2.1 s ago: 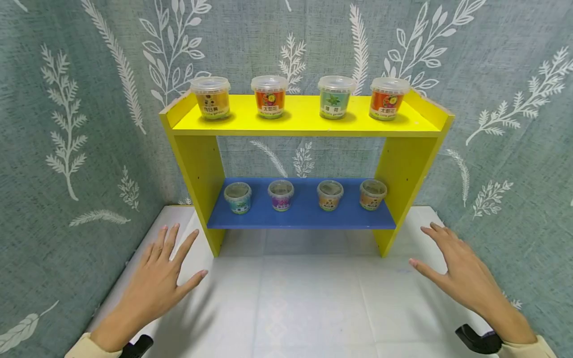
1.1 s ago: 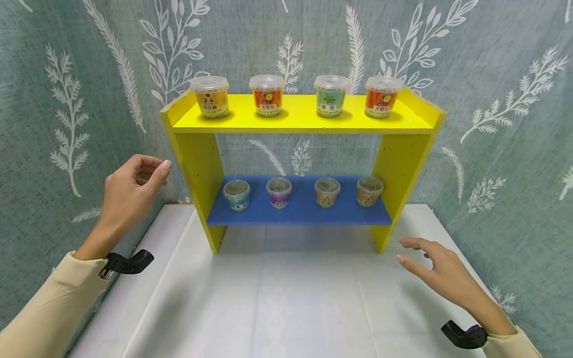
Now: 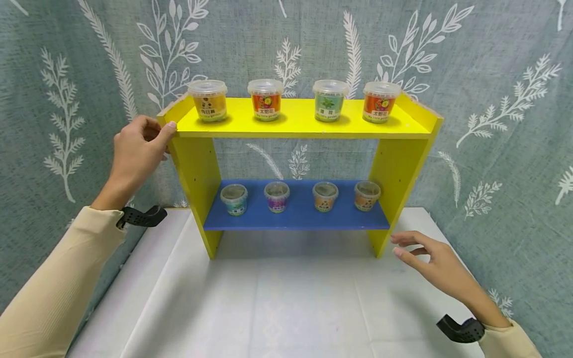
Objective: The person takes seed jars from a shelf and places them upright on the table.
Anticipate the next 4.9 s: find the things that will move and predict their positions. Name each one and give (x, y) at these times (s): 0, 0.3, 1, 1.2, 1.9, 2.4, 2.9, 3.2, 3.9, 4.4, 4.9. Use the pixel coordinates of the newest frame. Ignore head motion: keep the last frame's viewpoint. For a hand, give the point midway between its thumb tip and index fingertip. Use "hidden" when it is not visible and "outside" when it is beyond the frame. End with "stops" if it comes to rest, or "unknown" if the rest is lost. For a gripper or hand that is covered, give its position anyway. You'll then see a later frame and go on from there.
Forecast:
seed jar with red label: (380, 102) (380, 102) (380, 102) (380, 102) (380, 102) (380, 102) (378, 102) (378, 102) (381, 103) (389, 105) (396, 113)
right hand: (385, 243) (389, 229) (399, 169) (396, 149) (391, 105) (383, 90) (376, 86) (374, 87) (375, 88) (384, 92) (391, 102)

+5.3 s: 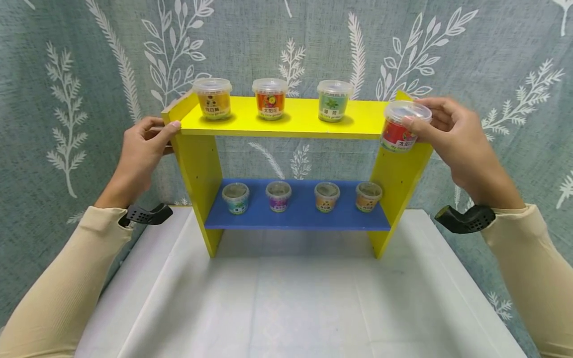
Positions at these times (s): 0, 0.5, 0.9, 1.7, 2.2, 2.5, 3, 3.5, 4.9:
seed jar with red label: (403, 126) (406, 148) (407, 166) (399, 204) (392, 228) (386, 239) (383, 252) (379, 262) (371, 272)
right hand: (400, 115) (404, 138) (406, 159) (397, 199) (389, 223) (383, 232) (377, 245) (373, 256) (365, 266)

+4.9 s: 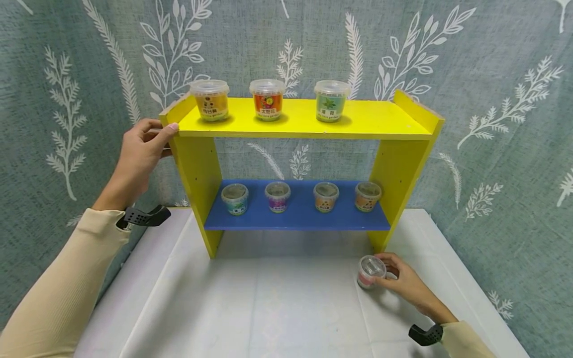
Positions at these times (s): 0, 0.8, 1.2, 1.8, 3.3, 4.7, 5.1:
right hand: (365, 266) (369, 264) (375, 255) (375, 238) (365, 174) (344, 101) (339, 92)

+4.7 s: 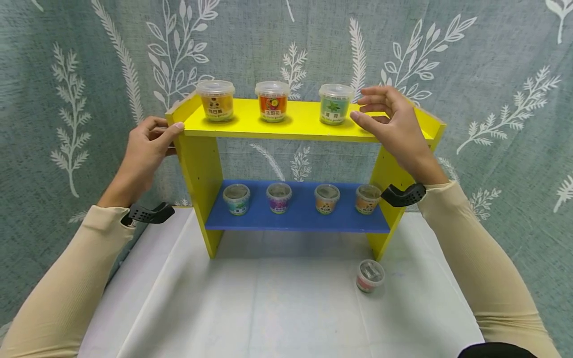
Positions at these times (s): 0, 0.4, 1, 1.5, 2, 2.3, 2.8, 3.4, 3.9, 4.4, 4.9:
seed jar with green label: (335, 104) (335, 104) (335, 104) (334, 104) (337, 104) (342, 106) (350, 109) (356, 117) (359, 128) (360, 143) (360, 159)
right hand: (349, 104) (343, 95) (331, 91) (329, 91) (331, 92) (338, 93) (346, 95) (353, 106) (355, 116) (357, 132) (356, 149)

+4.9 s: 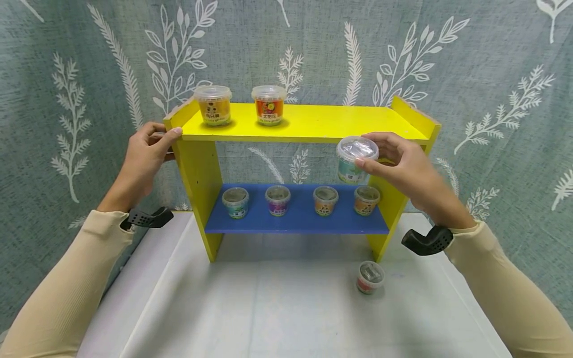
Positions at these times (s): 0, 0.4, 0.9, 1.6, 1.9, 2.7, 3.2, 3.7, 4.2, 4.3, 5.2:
seed jar with green label: (355, 160) (358, 171) (357, 184) (350, 206) (349, 213) (348, 231) (347, 243) (347, 249) (344, 256) (344, 256) (340, 265)
right hand: (352, 151) (355, 162) (354, 175) (346, 199) (344, 207) (342, 223) (342, 235) (340, 243) (337, 250) (338, 250) (333, 259)

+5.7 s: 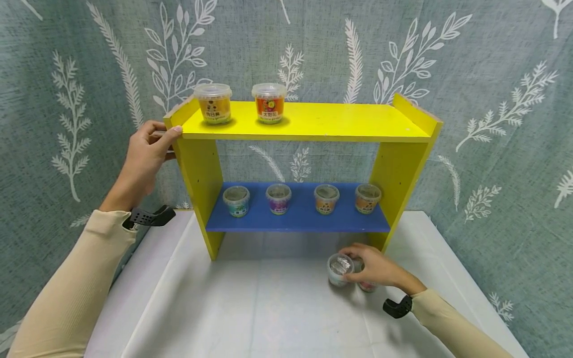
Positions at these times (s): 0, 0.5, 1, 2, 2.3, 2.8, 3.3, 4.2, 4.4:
right hand: (332, 264) (331, 267) (333, 268) (338, 240) (339, 232) (337, 216) (330, 201) (310, 174) (306, 168)

